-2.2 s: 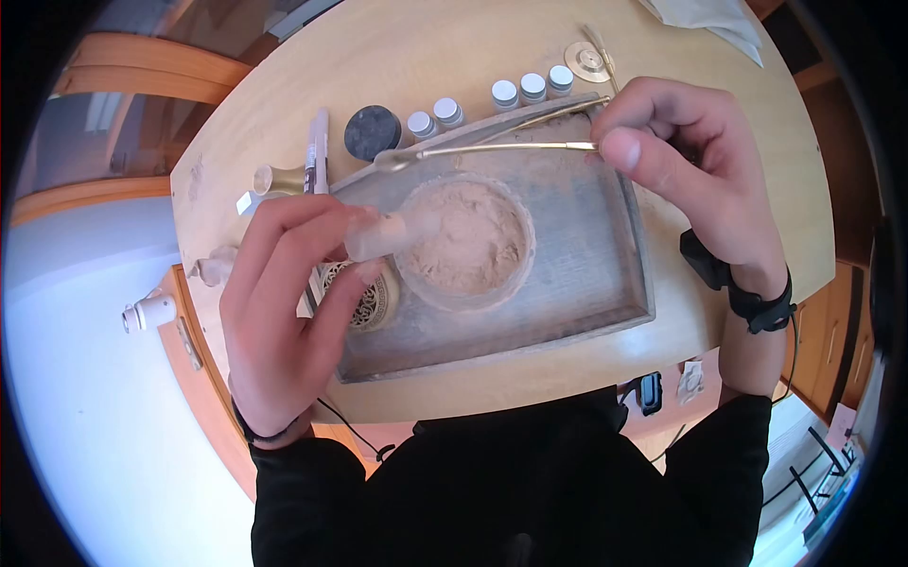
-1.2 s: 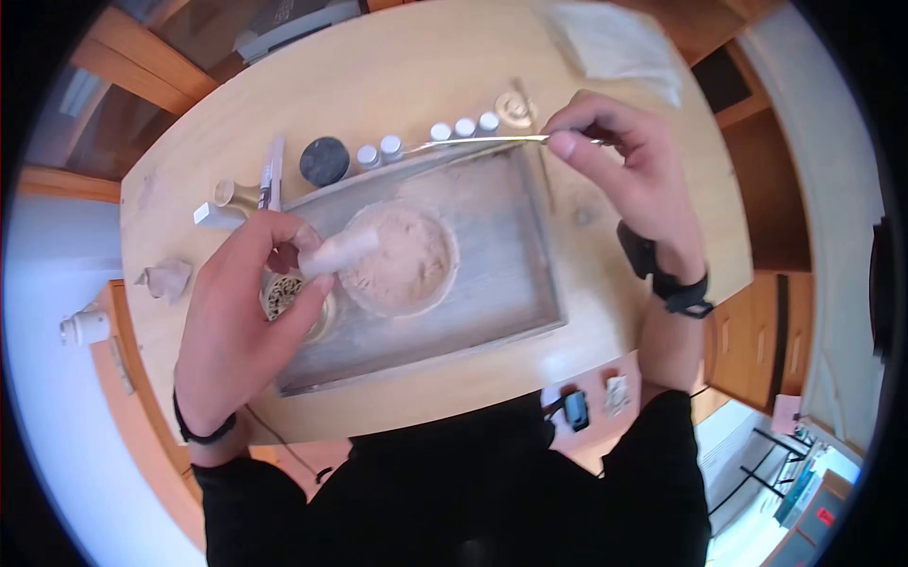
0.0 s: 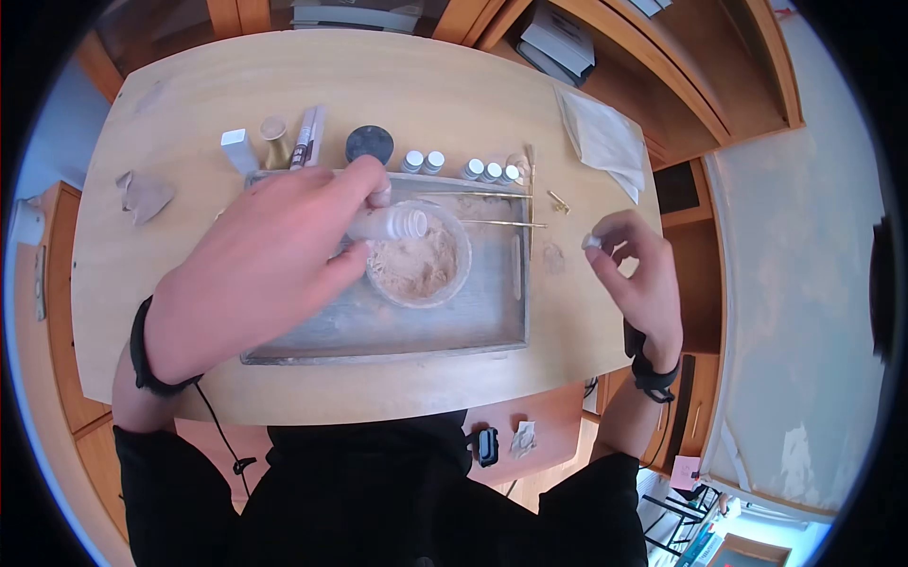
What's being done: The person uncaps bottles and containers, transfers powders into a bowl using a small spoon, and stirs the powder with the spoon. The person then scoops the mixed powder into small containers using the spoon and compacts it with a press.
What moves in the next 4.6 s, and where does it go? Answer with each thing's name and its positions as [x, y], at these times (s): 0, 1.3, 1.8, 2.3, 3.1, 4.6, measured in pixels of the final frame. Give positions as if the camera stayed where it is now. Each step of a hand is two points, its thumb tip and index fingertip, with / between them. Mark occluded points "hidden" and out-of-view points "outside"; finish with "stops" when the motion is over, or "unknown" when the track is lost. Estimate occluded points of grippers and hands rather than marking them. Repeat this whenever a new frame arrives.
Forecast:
small frosted glass bottle: [383, 224] [419, 244] [428, 224] [429, 208] [430, 182] hidden
silver screw cap: [592, 244] [432, 235] [432, 218] [435, 208] [440, 176] hidden
left hand: [352, 244]/[365, 205] [365, 268]/[379, 230] [359, 256]/[373, 217] unknown
right hand: [590, 254]/[592, 241] [435, 258]/[429, 218] [411, 243]/[448, 219] [417, 238]/[455, 218] [429, 168]/[456, 178] [458, 168]/[470, 145]

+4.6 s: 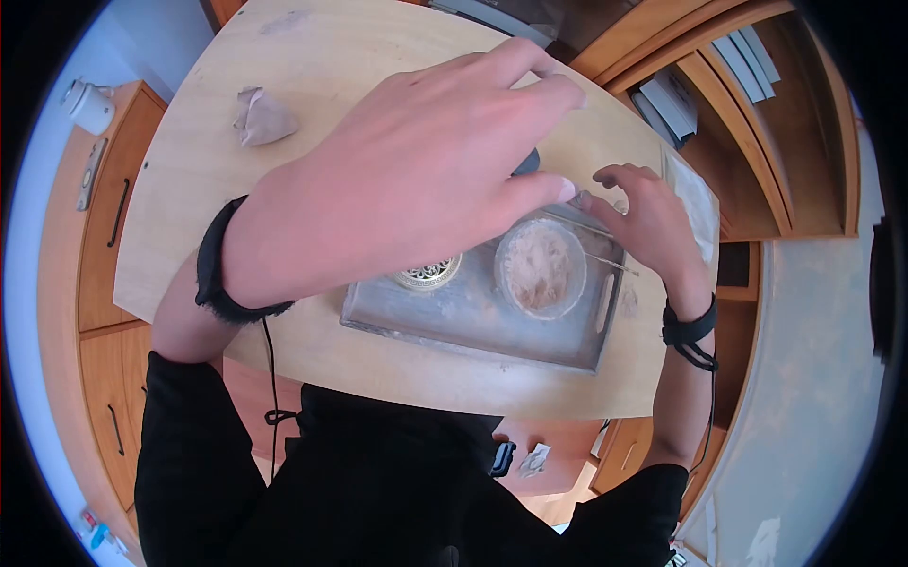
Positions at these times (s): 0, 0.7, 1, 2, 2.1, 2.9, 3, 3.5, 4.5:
long gold spoon: [596, 257] [596, 257] [596, 257] [603, 259] [609, 262] [598, 259] [633, 261] [613, 274] [580, 285]
left hand: [542, 182]/[564, 103] [540, 189]/[568, 119] [528, 188]/[535, 156] [502, 161]/[522, 128] [509, 175]/[528, 140] [499, 197]/[527, 160] [496, 194]/[521, 156] [501, 203]/[518, 162] [498, 221]/[527, 183]
right hand: [591, 203]/[603, 186] [661, 245]/[666, 226] [662, 265]/[664, 253] [651, 279]/[654, 275] [651, 284]/[654, 281] [629, 280]/[635, 273] [659, 285]/[664, 279] [635, 293]/[644, 283] [592, 301]/[596, 285]

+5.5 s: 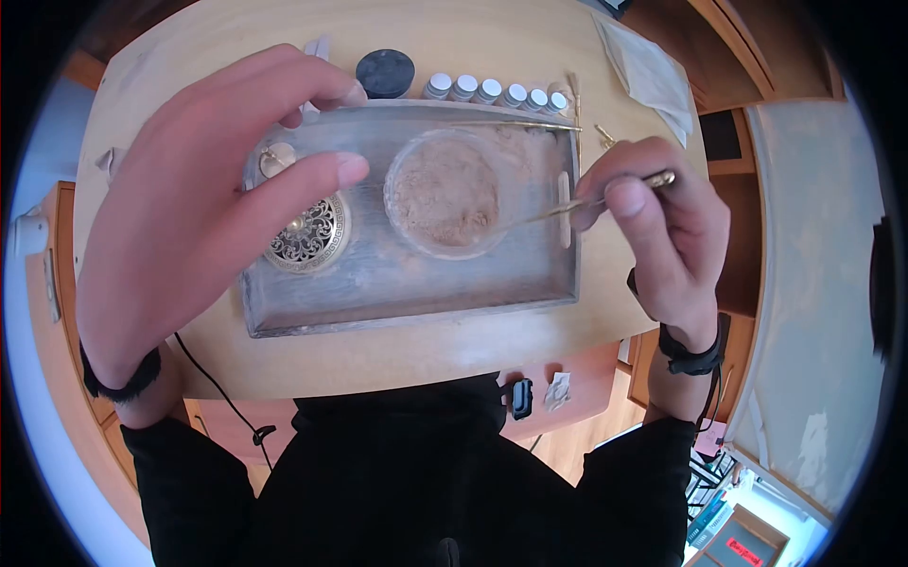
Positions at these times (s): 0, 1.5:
long gold spoon: [570, 207] [571, 183]
right hand: [600, 186]/[584, 190] [613, 175]/[600, 176]

